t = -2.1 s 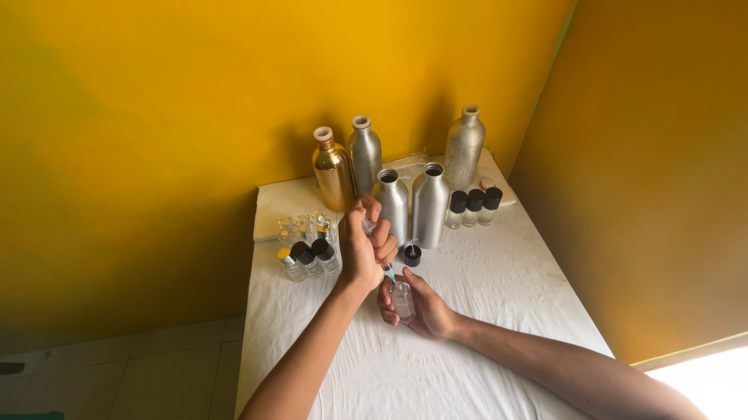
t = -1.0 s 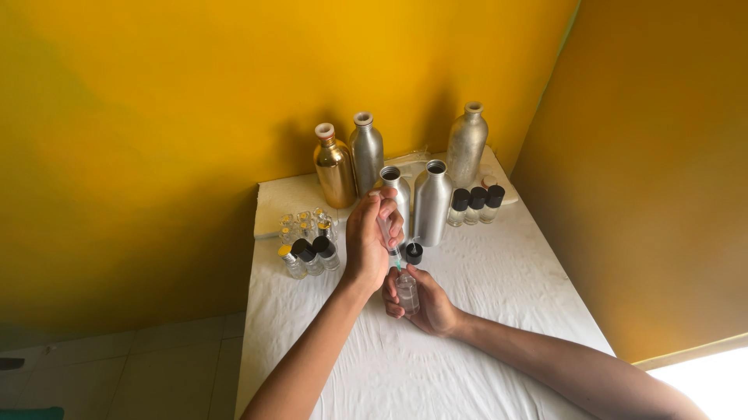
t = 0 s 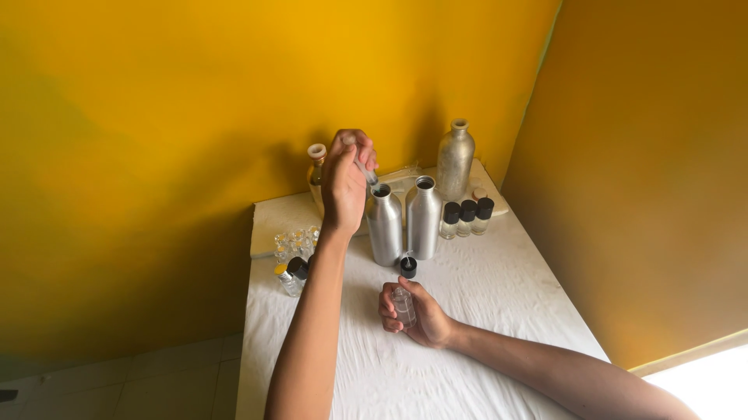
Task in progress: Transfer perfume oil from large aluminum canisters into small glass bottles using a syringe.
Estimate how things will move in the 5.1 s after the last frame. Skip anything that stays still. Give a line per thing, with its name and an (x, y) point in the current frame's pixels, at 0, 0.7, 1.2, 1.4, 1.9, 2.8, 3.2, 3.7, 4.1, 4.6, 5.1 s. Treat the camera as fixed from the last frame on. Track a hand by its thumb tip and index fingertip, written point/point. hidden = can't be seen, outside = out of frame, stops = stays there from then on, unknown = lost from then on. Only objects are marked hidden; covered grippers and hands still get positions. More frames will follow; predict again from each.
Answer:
clear plastic syringe: (362, 167) (368, 168) (368, 165) (367, 165) (368, 167) (370, 161) (373, 160) (351, 166) (362, 225) (364, 235) (377, 243)
left hand: (353, 148)/(365, 143) (365, 146)/(375, 149) (362, 134)/(373, 140) (362, 133)/(372, 143) (361, 132)/(370, 144) (356, 126)/(382, 130) (369, 132)/(385, 125) (348, 153)/(368, 130) (325, 206)/(371, 220) (328, 195)/(361, 232) (359, 201)/(375, 224)
right hand: (401, 279)/(395, 309) (398, 279)/(394, 310) (399, 280)/(394, 311) (399, 280)/(394, 310) (399, 280)/(394, 310) (399, 280)/(394, 308) (399, 279)/(394, 309) (402, 272)/(392, 304) stops

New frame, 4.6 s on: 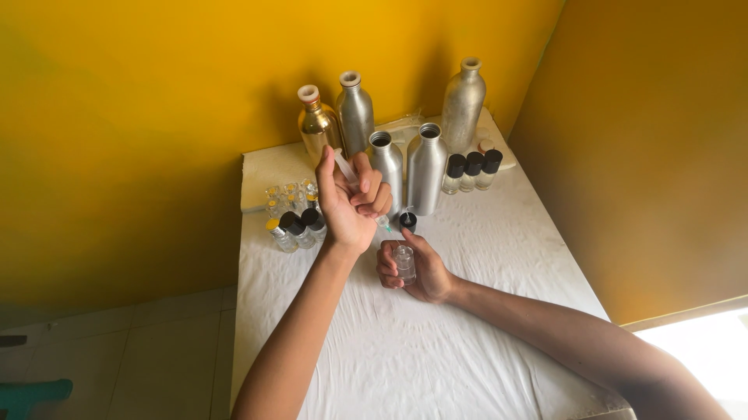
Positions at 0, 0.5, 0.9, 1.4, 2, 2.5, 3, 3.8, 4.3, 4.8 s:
clear plastic syringe: (360, 191) (375, 200) (373, 202) (382, 208) (388, 210) (403, 211) (399, 209) stops
left hand: (320, 147)/(357, 189) (356, 154)/(372, 180) (361, 157)/(367, 180) (373, 170)/(368, 188) (378, 170)/(376, 186) (408, 171)/(424, 178) (402, 164)/(424, 172) (392, 160)/(413, 164) (390, 156)/(412, 161) (399, 168)/(418, 180)

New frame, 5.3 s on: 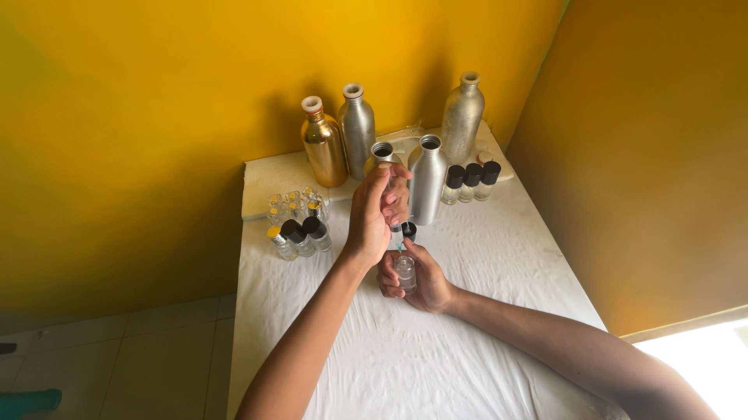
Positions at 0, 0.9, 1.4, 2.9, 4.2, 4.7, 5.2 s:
clear plastic syringe: (392, 213) (376, 207) (378, 213) (393, 217) (403, 249) (408, 240) (403, 225)
left hand: (386, 168)/(410, 172) (351, 166)/(375, 189) (372, 176)/(375, 176) (408, 187)/(410, 179) (406, 266)/(413, 262) (415, 269)/(417, 257) (423, 279)/(409, 248)
right hand: (412, 235)/(397, 276) (410, 235)/(396, 276) (410, 236)/(396, 278) (392, 271)/(383, 238) (421, 276)/(426, 262) (414, 231)/(402, 228) (410, 197)/(385, 202)

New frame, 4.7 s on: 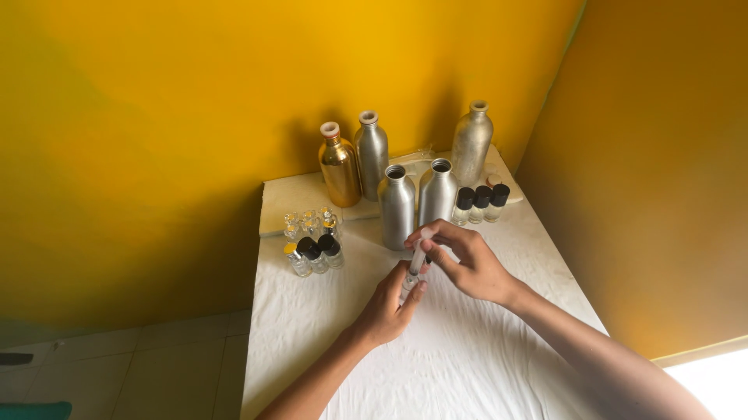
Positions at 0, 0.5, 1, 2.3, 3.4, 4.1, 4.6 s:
clear plastic syringe: (418, 254) (414, 240) (432, 191) (400, 145) (402, 141) (401, 139) (415, 121)
left hand: (424, 284)/(427, 271) (433, 293)/(419, 262) (421, 297)/(413, 274) (419, 307)/(431, 290) (419, 310)/(430, 295) stops
right hand: (424, 245)/(413, 243) (421, 213)/(396, 217) (456, 152)/(439, 157) (404, 110)/(395, 125) (413, 100)/(400, 115) (415, 98)/(398, 109) (409, 122)/(403, 97)

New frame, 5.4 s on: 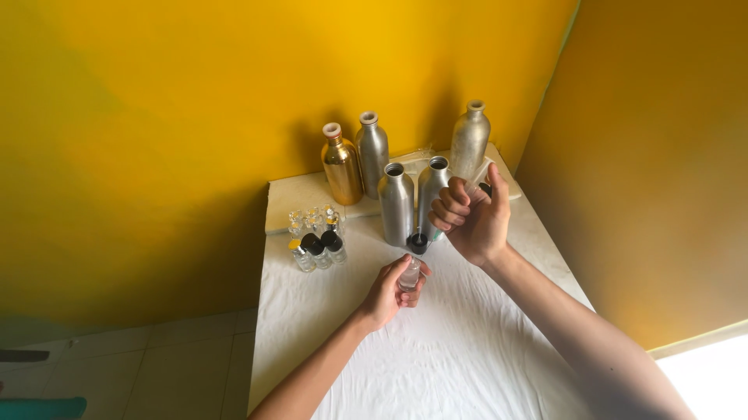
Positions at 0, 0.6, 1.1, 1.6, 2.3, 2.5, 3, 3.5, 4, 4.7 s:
clear plastic syringe: (459, 205) (448, 219) (449, 217) (443, 218) (464, 210) (466, 209) (462, 208) (444, 215) (449, 216) (451, 213)
small clear glass bottle: (409, 274) (418, 269) (417, 274) (419, 267) (418, 268) (418, 266) (423, 264) stops
left hand: (408, 254)/(427, 268) (416, 259)/(423, 261) (410, 254)/(430, 268) (414, 247)/(433, 263) (411, 250)/(428, 259) (408, 245)/(432, 260) (418, 251)/(428, 254) (420, 251)/(435, 254) (418, 253)/(440, 265) (425, 253)/(438, 258)
right hand: (500, 164)/(473, 203) (485, 184)/(462, 227) (481, 175)/(464, 218) (471, 176)/(455, 221) (499, 173)/(484, 209) (500, 173)/(485, 207) (493, 173)/(481, 205) (463, 183)/(452, 213) (476, 175)/(462, 210) (482, 172)/(464, 212)

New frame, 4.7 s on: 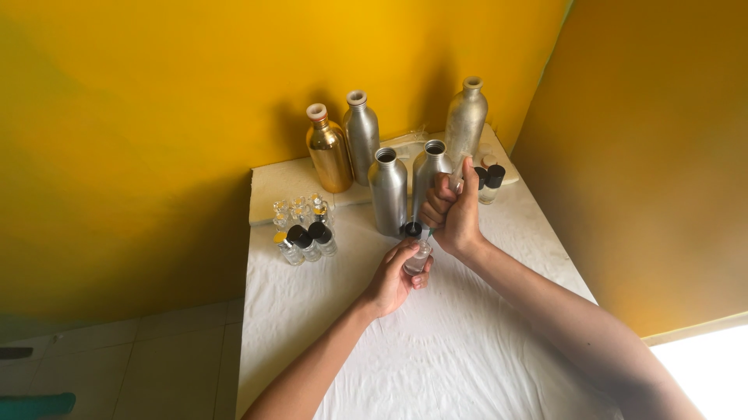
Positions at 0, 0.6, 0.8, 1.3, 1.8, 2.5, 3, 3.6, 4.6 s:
left hand: (416, 243)/(429, 248) (417, 243)/(430, 249) (417, 240)/(429, 248) (415, 232)/(423, 233) (406, 226)/(427, 238) (413, 230)/(428, 237) (412, 230)/(429, 239) (413, 230)/(428, 239) (405, 226)/(418, 238)
right hand: (475, 158)/(456, 200) (491, 159)/(461, 205) (479, 157)/(460, 202) (482, 155)/(466, 194) (477, 152)/(466, 188) (463, 160)/(450, 191) (467, 155)/(453, 190) (467, 152)/(452, 190) (476, 150)/(466, 188)

